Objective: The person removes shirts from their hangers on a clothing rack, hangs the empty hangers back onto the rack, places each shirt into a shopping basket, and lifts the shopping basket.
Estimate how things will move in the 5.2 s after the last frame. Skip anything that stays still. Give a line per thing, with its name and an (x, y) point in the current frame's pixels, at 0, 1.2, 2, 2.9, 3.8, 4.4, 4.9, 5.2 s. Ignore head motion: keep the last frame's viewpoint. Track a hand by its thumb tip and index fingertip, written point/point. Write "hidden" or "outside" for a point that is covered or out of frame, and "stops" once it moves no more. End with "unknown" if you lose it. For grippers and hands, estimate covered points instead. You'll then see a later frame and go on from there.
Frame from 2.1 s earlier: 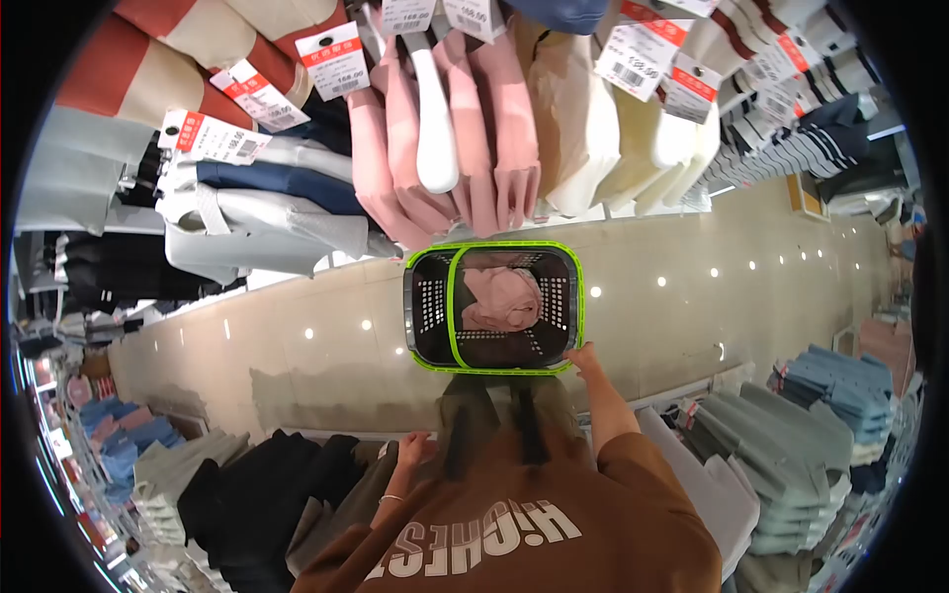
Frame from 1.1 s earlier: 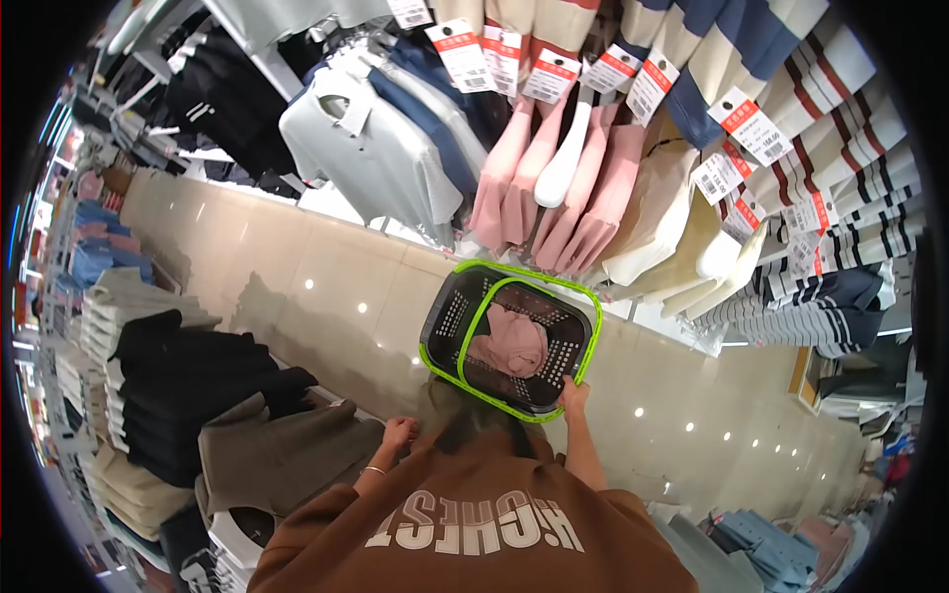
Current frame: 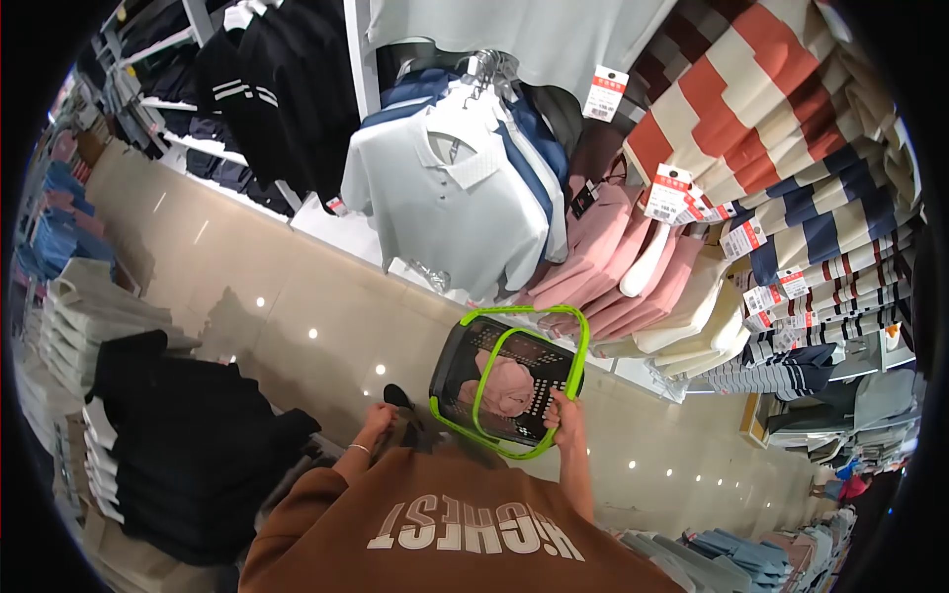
black shopping basket with green handles: (506, 384) (489, 375) (362, 305) (375, 308) (410, 323) (361, 306) (298, 278) (293, 272)
left hand: (394, 407)/(397, 409) (404, 308)/(410, 328) (305, 251)/(308, 271) (367, 290)/(373, 306) (416, 324)/(419, 334) (369, 309)/(376, 317) (305, 289)/(311, 299) (295, 275)/(300, 284)
right hand: (553, 390)/(559, 401) (394, 330)/(386, 326) (293, 271)/(292, 266) (357, 297)/(354, 301) (408, 329)/(401, 328) (365, 308)/(357, 312) (305, 287)/(298, 292) (297, 277)/(290, 285)

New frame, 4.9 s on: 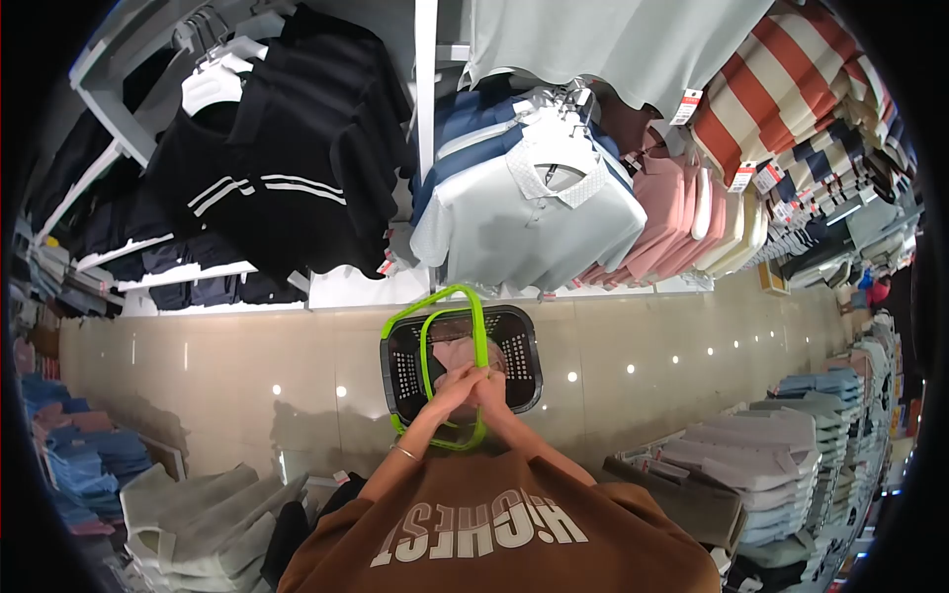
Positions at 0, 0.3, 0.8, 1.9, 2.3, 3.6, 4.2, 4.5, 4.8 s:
black shopping basket with green handles: (460, 363) (452, 361) (483, 358) (524, 340) (478, 340) (337, 340) (322, 341) (296, 340) (277, 343)
left hand: (483, 369)/(487, 375) (465, 363)/(469, 369) (466, 360)/(470, 364) (404, 324)/(401, 343) (346, 334)/(345, 355) (385, 353)/(388, 352) (372, 359)/(375, 353) (351, 360)/(356, 361) (342, 369)/(348, 370)
right hand: (473, 368)/(469, 376) (456, 363)/(454, 375) (453, 363)/(450, 374) (389, 383)/(384, 351) (339, 397)/(329, 376) (361, 379)/(362, 372) (350, 383)/(349, 380) (324, 375)/(326, 371) (306, 377)/(319, 372)

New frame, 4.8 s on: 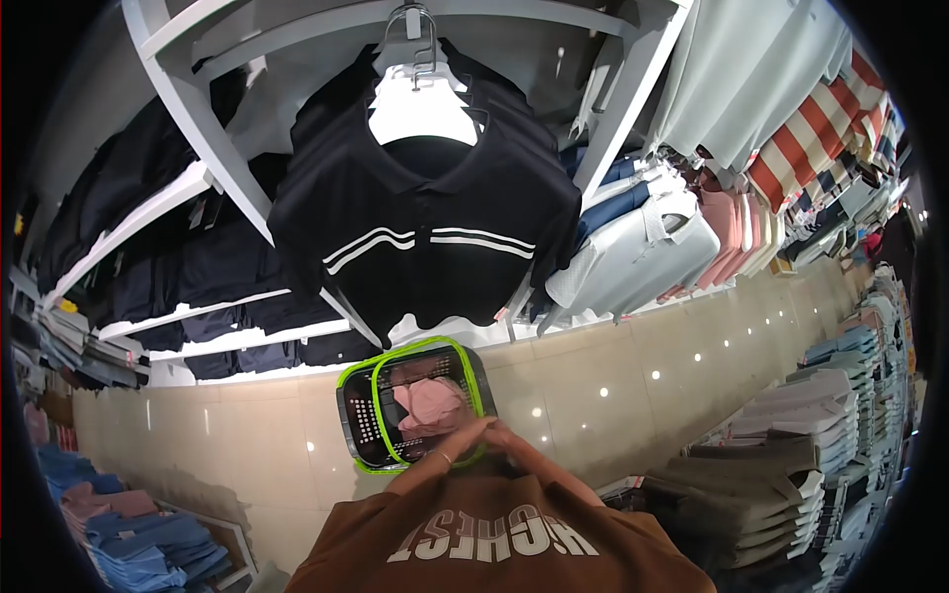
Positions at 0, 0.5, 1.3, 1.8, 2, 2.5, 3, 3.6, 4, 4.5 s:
black polo shirt with white stripes: (424, 237) (424, 237) (424, 237) (427, 238) (429, 236) (446, 231) (441, 232) (438, 232) (432, 240) (430, 248)
left hand: (488, 417)/(487, 417) (476, 420)/(476, 419) (356, 170)/(361, 166) (401, 130)/(368, 107) (396, 132)/(362, 122) (356, 153)/(339, 174) (347, 160)/(334, 183) (315, 176)/(307, 191) (293, 208)/(293, 198) (311, 231)/(313, 216)
right hand: (472, 433)/(476, 425) (464, 422)/(463, 414) (479, 221)/(468, 211) (461, 136)/(490, 105) (446, 137)/(484, 117) (461, 138)/(505, 126) (461, 137)/(506, 135) (476, 162)/(522, 131) (521, 202)/(555, 167) (524, 239)/(541, 215)

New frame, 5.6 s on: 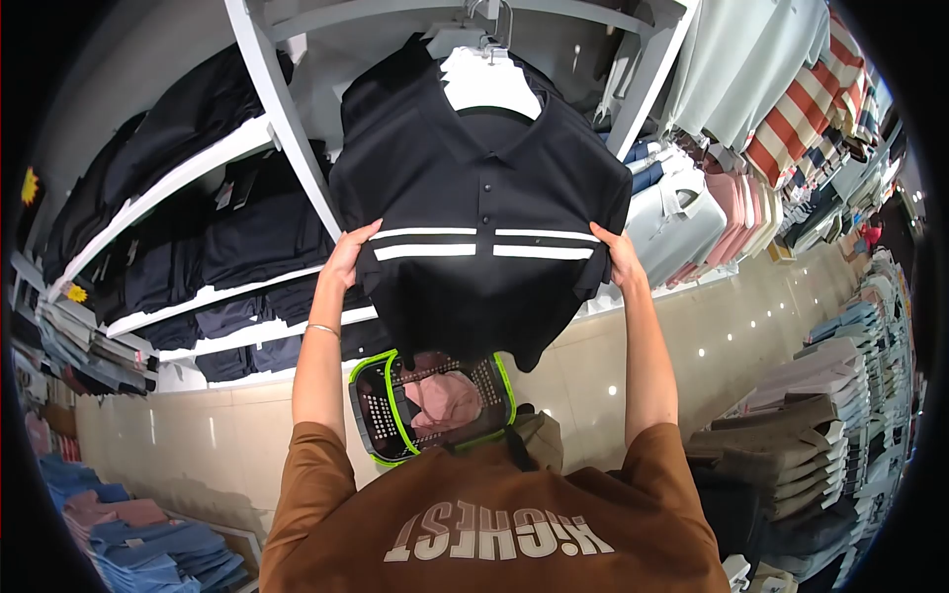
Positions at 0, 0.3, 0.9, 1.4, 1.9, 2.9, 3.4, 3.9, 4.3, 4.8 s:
black polo shirt with white stripes: (483, 237) (474, 224) (468, 200) (471, 201) (439, 250) (426, 312) (417, 312) (418, 310) stops
white hanger with metal hook: (492, 89) (488, 87) (485, 86) (485, 80) (436, 160) (414, 205) (414, 225) (426, 217) (446, 200) (460, 203)
left hand: (375, 220)/(389, 226) (336, 165)/(358, 163) (330, 137)/(335, 135) (380, 154)/(379, 148) (426, 219)/(431, 222) (414, 284)/(416, 319) (418, 290)/(420, 322) (433, 308)/(414, 337) (440, 313)/(429, 341) (461, 344)/(462, 343)
right hand: (593, 222)/(592, 210) (613, 185)/(607, 170) (560, 174)/(575, 146) (576, 170)/(579, 143) (557, 252)/(557, 228) (547, 299)/(547, 273) (547, 314)/(547, 290) (548, 316)/(550, 293) (550, 318)/(552, 298) (551, 321)/(554, 300)

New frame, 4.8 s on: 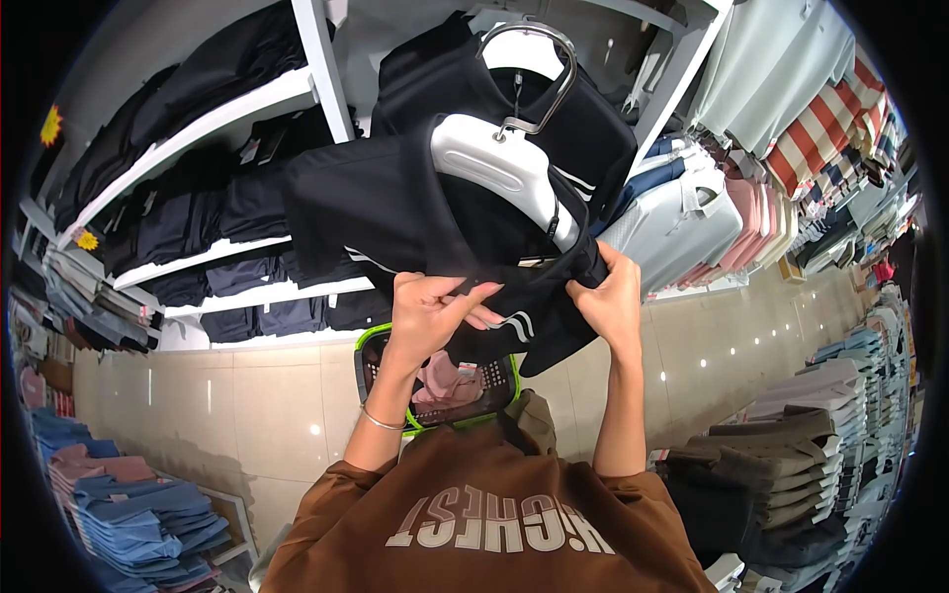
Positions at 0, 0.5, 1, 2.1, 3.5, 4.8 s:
black polo shirt with white stripes: (452, 249) (441, 251) (446, 249) (445, 245) (436, 241) (431, 241)
white hanger with metal hook: (498, 159) (482, 161) (492, 148) (461, 174) (493, 150) (512, 146)
left hand: (490, 287)/(491, 287) (492, 297)/(491, 292) (464, 294)/(470, 277) (458, 249)/(470, 268) (448, 265)/(445, 273) (438, 284)/(451, 309)
right hand: (576, 280)/(580, 261) (562, 279)/(567, 262) (576, 270)/(582, 251) (567, 276)/(574, 253) (567, 275)/(572, 254) (559, 265)/(567, 250)

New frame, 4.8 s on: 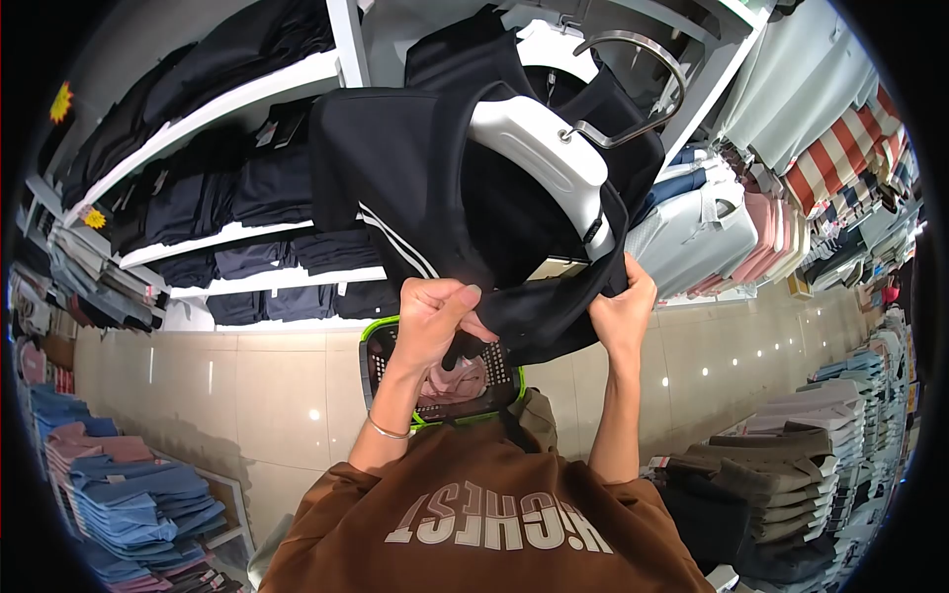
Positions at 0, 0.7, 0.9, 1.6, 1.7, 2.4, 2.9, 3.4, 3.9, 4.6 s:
black polo shirt with white stripes: (463, 240) (470, 238) (472, 239) (481, 229) (475, 229) (461, 249) (467, 242) (468, 240) stops
white hanger with metal hook: (549, 148) (558, 147) (560, 148) (591, 144) (580, 142) (510, 172) (550, 156) (559, 158) (576, 156) (583, 152)
left hand: (470, 287)/(480, 313) (463, 293)/(488, 283) (467, 295)/(488, 279) (472, 284)/(480, 276) (455, 265)/(459, 259) (484, 256)/(486, 276) (489, 275)/(488, 296) (487, 289)/(490, 290) (491, 298)/(490, 291) (478, 301)/(488, 298)

